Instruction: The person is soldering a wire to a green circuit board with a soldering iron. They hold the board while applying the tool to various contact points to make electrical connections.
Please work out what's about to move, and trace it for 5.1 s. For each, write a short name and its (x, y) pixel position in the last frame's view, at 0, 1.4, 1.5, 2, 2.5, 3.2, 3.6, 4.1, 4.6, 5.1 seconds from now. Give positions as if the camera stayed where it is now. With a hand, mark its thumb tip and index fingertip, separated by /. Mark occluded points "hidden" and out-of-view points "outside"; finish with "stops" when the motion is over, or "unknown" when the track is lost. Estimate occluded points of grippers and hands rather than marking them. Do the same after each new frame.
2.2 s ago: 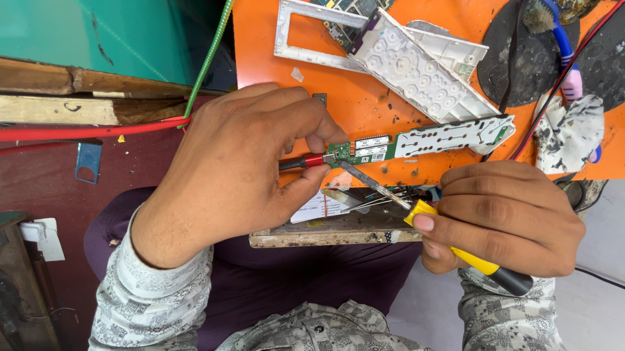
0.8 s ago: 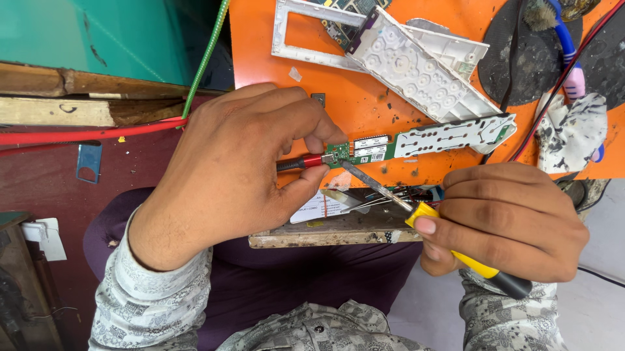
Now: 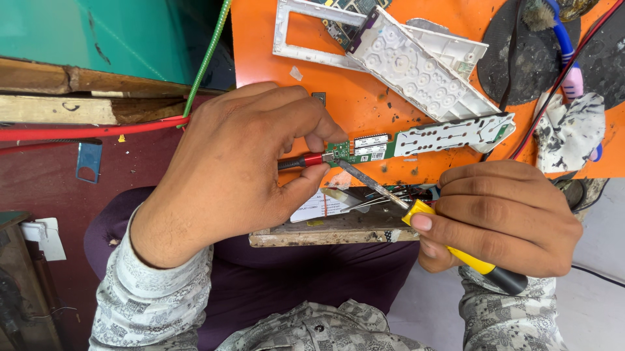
yellow-handled soldering iron: (433, 225) (543, 218) outside outside outside (615, 191) (594, 175) (490, 179) (459, 167) (445, 162)
long green and white circuit board: (418, 140) (430, 149) (438, 151) (458, 197) (442, 207) (411, 192) (390, 189) (365, 189) (347, 182) (336, 178)
black cable with red plug: (310, 159) (313, 167) (317, 167) (348, 178) (338, 161) (324, 138) (324, 135) (313, 133) (304, 131) (296, 130)
left hand: (325, 172)/(321, 141) (325, 177)/(328, 148) (329, 180)/(339, 148) (343, 187)/(383, 155) (325, 176)/(390, 145) (306, 146)/(360, 122) (311, 143)/(358, 127) (299, 150)/(348, 130) (296, 142)/(330, 126) (291, 140)/(318, 129)
right hand: (416, 227)/(421, 213) (533, 239)/(541, 192) outside outside outside (624, 227)/outside (615, 222)/(582, 125) (487, 192)/(490, 149) (448, 175)/(457, 138) (433, 171)/(441, 135)

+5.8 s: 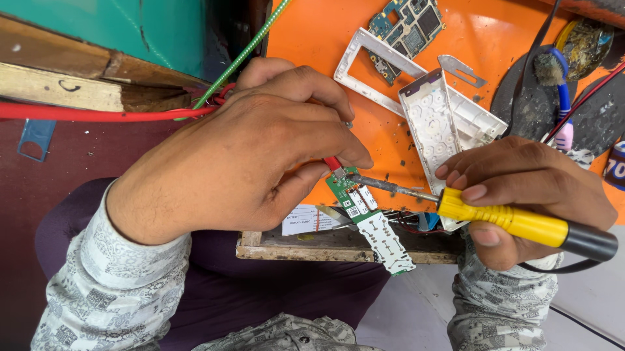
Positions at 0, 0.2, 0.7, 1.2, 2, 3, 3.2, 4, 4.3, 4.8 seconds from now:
yellow-handled soldering iron: (480, 212) (482, 209) (481, 211) (481, 214) (530, 224) outside outside outside (531, 287) (508, 274)
long green and white circuit board: (368, 218) (368, 219) (368, 221) (370, 223) (378, 222) (444, 253) (432, 253) (514, 195) (515, 156) (510, 154)
black cable with red plug: (332, 163) (332, 163) (331, 164) (332, 164) (337, 168) (378, 206) (383, 200) (399, 179) (389, 175) (386, 173)
left hand: (321, 168)/(356, 166) (320, 169)/(356, 166) (319, 169)/(355, 167) (320, 170)/(355, 169) (330, 182)/(363, 170) (387, 242)/(409, 194) (364, 251)/(401, 207) (418, 198)/(429, 169) (414, 182)/(411, 160) (415, 176)/(407, 159)
right hand: (478, 220)/(482, 183) (474, 214)/(481, 176) (472, 223)/(484, 182) (475, 225)/(488, 184) (567, 248)/(553, 197) outside outside outside (507, 297)/(549, 276) (478, 289)/(518, 262)

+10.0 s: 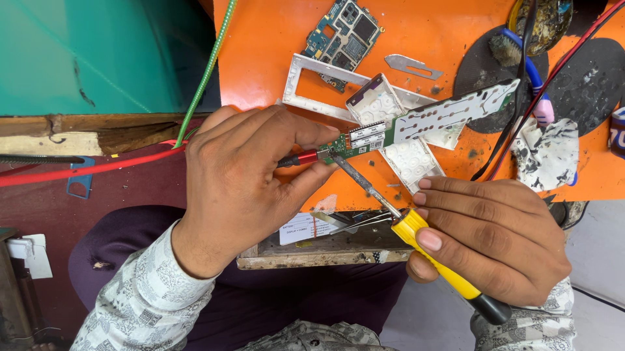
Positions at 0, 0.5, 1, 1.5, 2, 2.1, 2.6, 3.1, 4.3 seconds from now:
yellow-handled soldering iron: (421, 238) (421, 237) (421, 237) (418, 237) (414, 240) (412, 243) (409, 246) (406, 243) (411, 247)
right hand: (398, 248)/(423, 225) (399, 249)/(423, 226) (399, 247)/(420, 225) (396, 246)/(421, 224) (392, 254)/(416, 230) (388, 257)/(413, 234) (387, 259)/(413, 239) (387, 256)/(409, 234) (391, 256)/(417, 238)

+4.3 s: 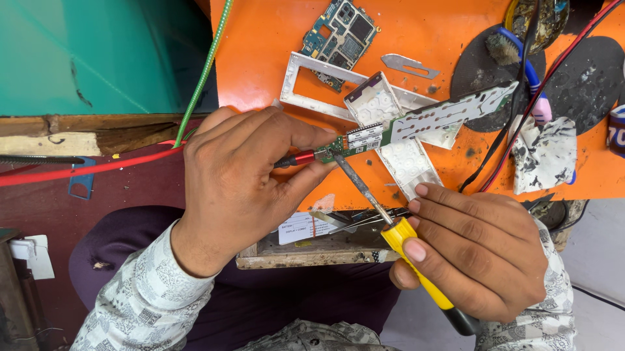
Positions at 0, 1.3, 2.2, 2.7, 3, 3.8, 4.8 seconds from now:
yellow-handled soldering iron: (405, 244) outside outside outside (524, 258) (448, 253) (416, 252)
long green and white circuit board: (412, 124) (426, 143) (429, 144) (430, 144) (432, 144) (427, 138) (425, 136)
black cable with red plug: (302, 157) (308, 179) (312, 181) (313, 181) (315, 180) (311, 173) (311, 172)
left hand: (333, 162)/(312, 147) (344, 181)/(320, 169) (348, 185)/(327, 167) (350, 185)/(327, 166) (351, 181)/(328, 166) (346, 173)/(321, 161) (343, 175)/(317, 163)
right hand: (386, 253)/(411, 235) outside outside outside (512, 268)/(536, 246) (434, 275)/(447, 244) (401, 274)/(420, 252)

